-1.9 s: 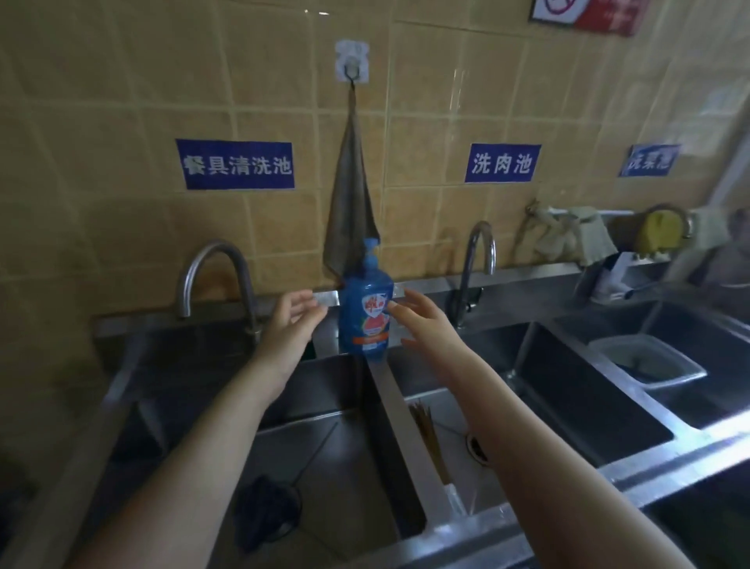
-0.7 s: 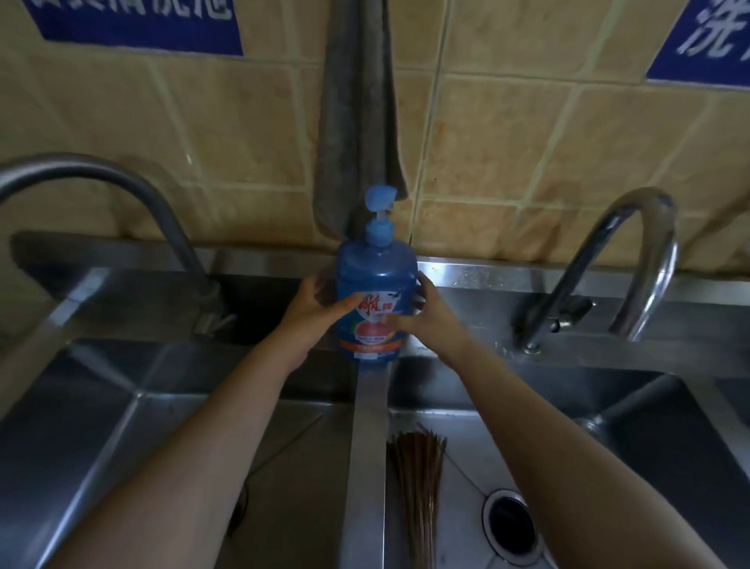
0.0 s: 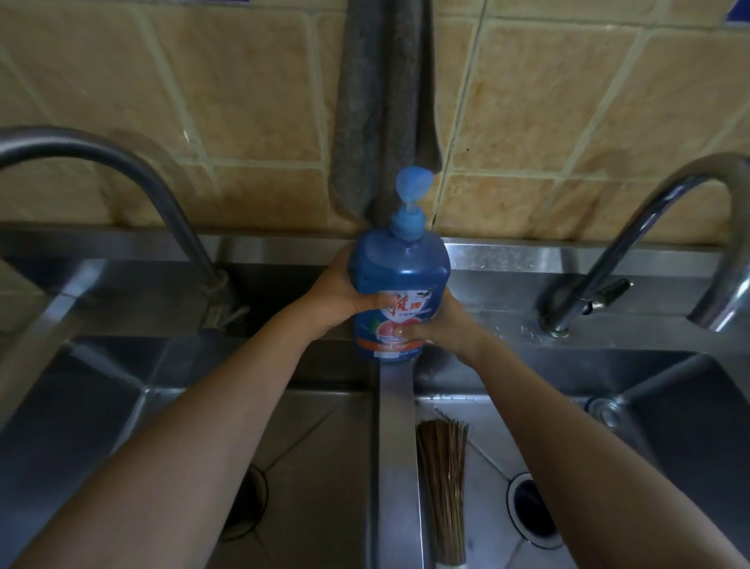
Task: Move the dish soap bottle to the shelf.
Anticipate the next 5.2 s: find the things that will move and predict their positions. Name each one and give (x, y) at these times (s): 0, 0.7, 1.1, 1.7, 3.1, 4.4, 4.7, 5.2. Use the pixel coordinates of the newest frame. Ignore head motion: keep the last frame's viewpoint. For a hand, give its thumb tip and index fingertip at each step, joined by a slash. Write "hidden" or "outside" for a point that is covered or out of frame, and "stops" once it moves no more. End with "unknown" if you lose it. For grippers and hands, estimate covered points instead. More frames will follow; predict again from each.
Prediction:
blue dish soap pump bottle: (398, 287) (366, 285) (351, 320) hidden hidden hidden hidden hidden
left hand: (405, 302)/(389, 252) (354, 281)/(341, 215) unknown
right hand: (396, 335)/(400, 289) (359, 346)/(389, 269) (346, 433)/(366, 270) unknown

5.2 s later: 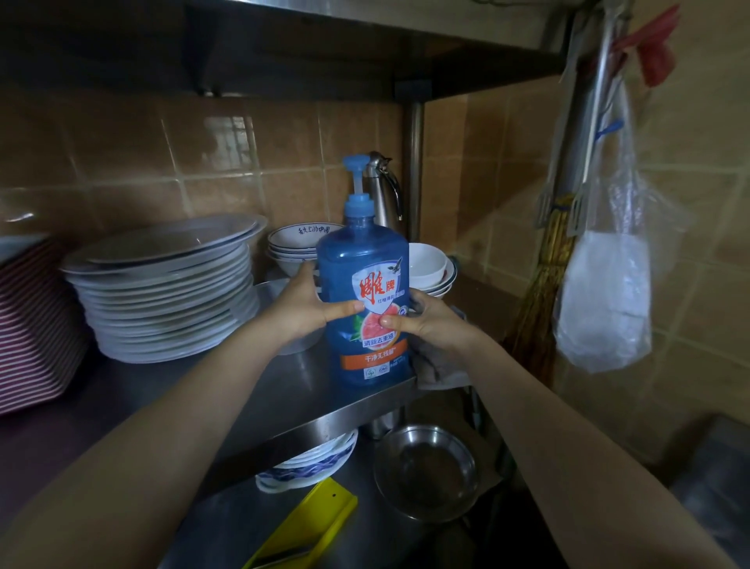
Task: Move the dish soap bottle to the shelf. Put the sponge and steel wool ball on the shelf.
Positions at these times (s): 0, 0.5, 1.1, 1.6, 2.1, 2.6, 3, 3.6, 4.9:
left hand: (375, 308)/(336, 266) (337, 285)/(314, 265) (473, 331)/(460, 291) outside outside outside outside outside outside
right hand: (379, 325)/(376, 298) (411, 295)/(426, 270) (614, 352)/(627, 318) outside unknown

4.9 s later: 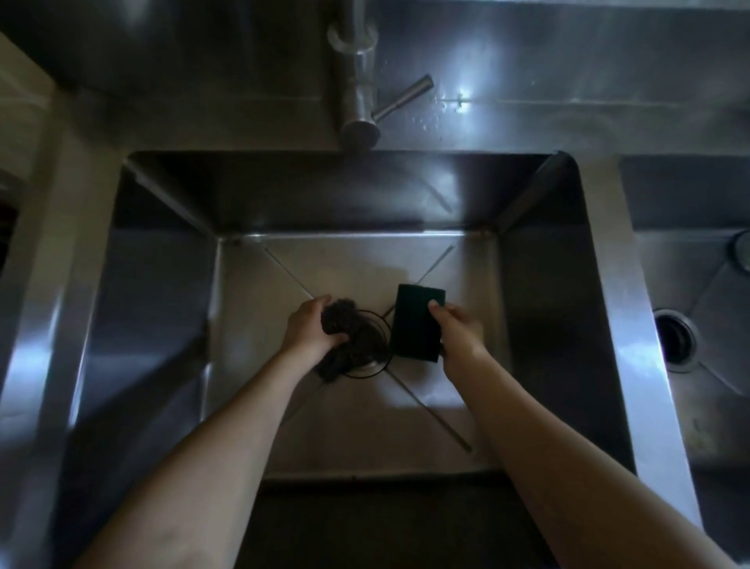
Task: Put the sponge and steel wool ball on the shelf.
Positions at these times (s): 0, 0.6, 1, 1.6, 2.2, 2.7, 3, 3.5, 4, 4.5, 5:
green scouring sponge: (417, 323) (420, 336) (441, 329) (527, 292) outside hidden hidden hidden hidden hidden hidden
gray steel wool ball: (349, 338) (350, 348) (355, 345) (309, 338) outside hidden hidden hidden hidden hidden hidden
left hand: (349, 334)/(328, 295) (344, 338)/(322, 325) (340, 329)/(327, 322) (266, 318)/(255, 315) unknown
right hand: (429, 304)/(429, 305) (429, 315)/(429, 313) (453, 305)/(454, 311) (528, 240)/(554, 259) outside unknown

